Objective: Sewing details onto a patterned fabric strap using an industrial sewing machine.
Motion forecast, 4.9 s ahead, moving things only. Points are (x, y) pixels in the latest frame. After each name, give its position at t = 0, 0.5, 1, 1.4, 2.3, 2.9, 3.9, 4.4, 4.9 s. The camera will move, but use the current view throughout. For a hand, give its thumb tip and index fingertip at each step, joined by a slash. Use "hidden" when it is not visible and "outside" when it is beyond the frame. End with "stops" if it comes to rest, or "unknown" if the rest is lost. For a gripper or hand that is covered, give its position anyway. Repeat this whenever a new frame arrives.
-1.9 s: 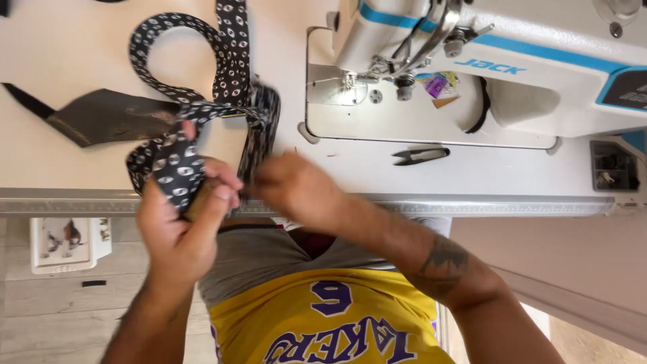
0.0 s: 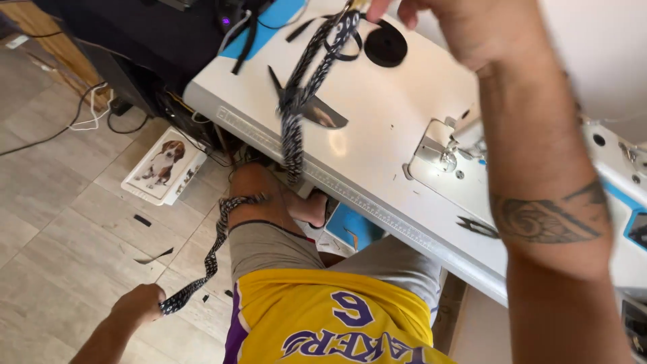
black eye-patterned fabric strap: (292, 142) (262, 132) (201, 112) (308, 144) (350, 219) (382, 214) (391, 217) (400, 235) (398, 217)
left hand: (153, 315)/(164, 304) (129, 213)/(95, 186) (185, 164)/(171, 97) (316, 176)/(294, 117) (346, 234)/(351, 210) (357, 215)/(389, 183) (364, 204)/(405, 189) (367, 212)/(396, 199) (377, 208)/(420, 186)

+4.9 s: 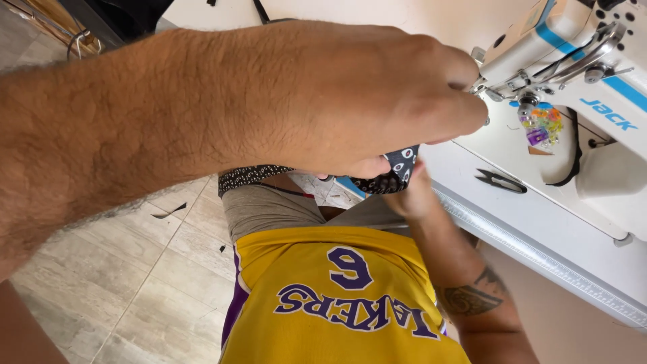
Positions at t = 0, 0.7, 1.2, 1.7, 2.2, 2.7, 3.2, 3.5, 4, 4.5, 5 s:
black eye-patterned fabric strap: (394, 170) (405, 144) (264, 165) (378, 141) (377, 137) (406, 123) (403, 123) (399, 98) (407, 120) (436, 117) (429, 128)
left hand: (363, 161)/(419, 132) (352, 140)/(406, 89) (351, 128)/(435, 92) (346, 115)/(425, 80) (364, 108)/(438, 73) (357, 118)/(410, 73) (332, 116)/(357, 57) (338, 111)/(372, 58) (380, 115)/(428, 60) (306, 96)/(328, 38) (340, 102)/(360, 41)
right hand: (422, 154)/(371, 129) (434, 193)/(438, 165) (401, 123)/(405, 113) (398, 126)/(404, 104) (390, 127)/(387, 112) (432, 120)/(449, 118) (496, 135)/(464, 98) (451, 105)/(458, 70) (455, 142)/(430, 91) (600, 204)/(609, 163) (529, 187)/(540, 166)

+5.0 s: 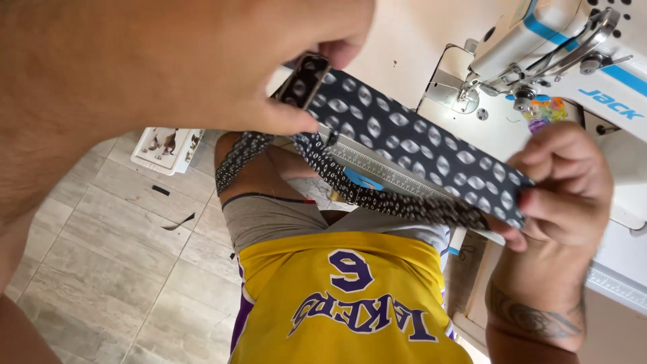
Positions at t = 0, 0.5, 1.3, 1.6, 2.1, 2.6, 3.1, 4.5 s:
black eye-patterned fabric strap: (404, 142) (394, 137) (380, 168) (366, 175) (391, 177) (381, 156) (377, 155) (413, 198)
left hand: (311, 122)/(321, 61) (299, 115)/(313, 57) (317, 137)/(341, 88) (321, 147)/(343, 100) (348, 152)/(394, 119) (336, 158)/(375, 109) (337, 134)/(369, 100) (316, 193)/(370, 144)
right hand: (517, 194)/(526, 172) (421, 178)/(391, 204) (410, 174)/(409, 192) (388, 199)/(369, 212) (367, 211)/(361, 187) (372, 163)/(371, 171) (372, 169)/(368, 154) (470, 203)/(464, 194)

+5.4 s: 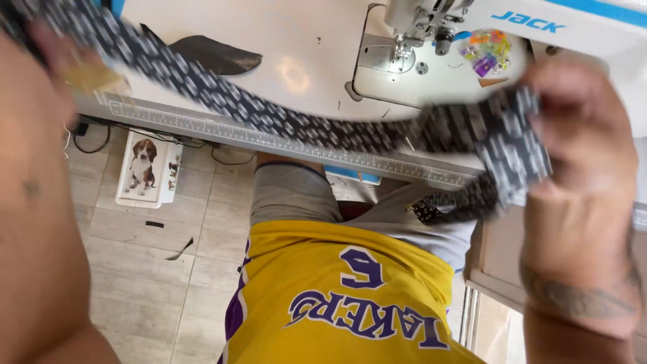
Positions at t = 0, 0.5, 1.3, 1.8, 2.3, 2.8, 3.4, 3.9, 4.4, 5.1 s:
black eye-patterned fabric strap: (323, 131) (314, 117) (306, 105) (356, 113) (368, 125) (363, 113) (363, 112) (357, 109) (336, 70) (346, 77)

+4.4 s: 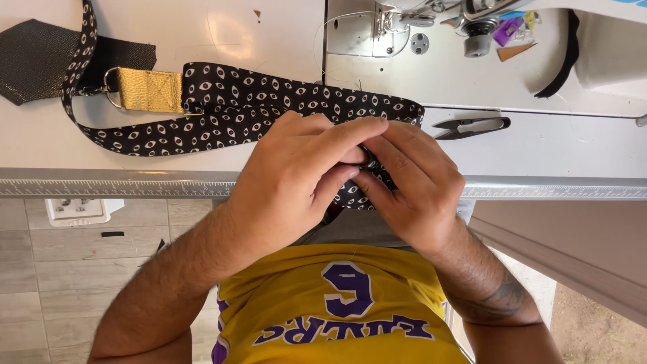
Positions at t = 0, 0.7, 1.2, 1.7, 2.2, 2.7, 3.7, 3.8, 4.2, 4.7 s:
black eye-patterned fabric strap: (303, 103) (320, 104) (336, 102) (334, 100) (338, 107) (333, 106) (341, 148) (337, 147) (311, 154) (310, 201)
left hand: (356, 158)/(377, 122) (346, 139)/(346, 124) (335, 127)/(349, 140) (358, 145)/(357, 129) (355, 187)/(342, 116) (332, 167)/(355, 118) (331, 140)/(338, 130) (320, 144)/(327, 138) (286, 167)/(295, 154) (290, 190)/(280, 206)
right hand: (352, 163)/(367, 133) (366, 160)/(392, 124) (360, 156)/(384, 124) (365, 147)/(383, 129) (362, 164)/(376, 150) (362, 149)/(375, 134) (384, 126)/(373, 100) (407, 122)/(389, 99) (410, 130)/(395, 101) (338, 261)/(344, 212)

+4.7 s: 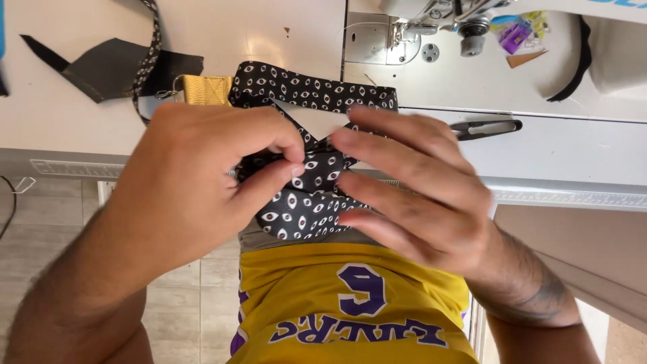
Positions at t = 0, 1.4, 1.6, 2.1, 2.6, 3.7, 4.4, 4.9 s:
black eye-patterned fabric strap: (313, 167) (296, 164) (300, 164) (309, 146) (322, 141) (365, 111) (349, 91) (380, 107)
left hand: (298, 160)/(288, 168) (317, 197)/(310, 203) (310, 187)/(300, 209) (309, 175)/(286, 195) (317, 153)/(304, 90) (354, 108)/(389, 80) (406, 135)/(425, 128) (384, 73)/(386, 69)
right hand: (335, 221)/(341, 175) (336, 213)/(346, 186) (330, 208)/(349, 189) (332, 189)/(342, 157) (336, 139)/(351, 114) (401, 91)/(413, 85) (406, 78)/(415, 72) (400, 74)/(411, 67)

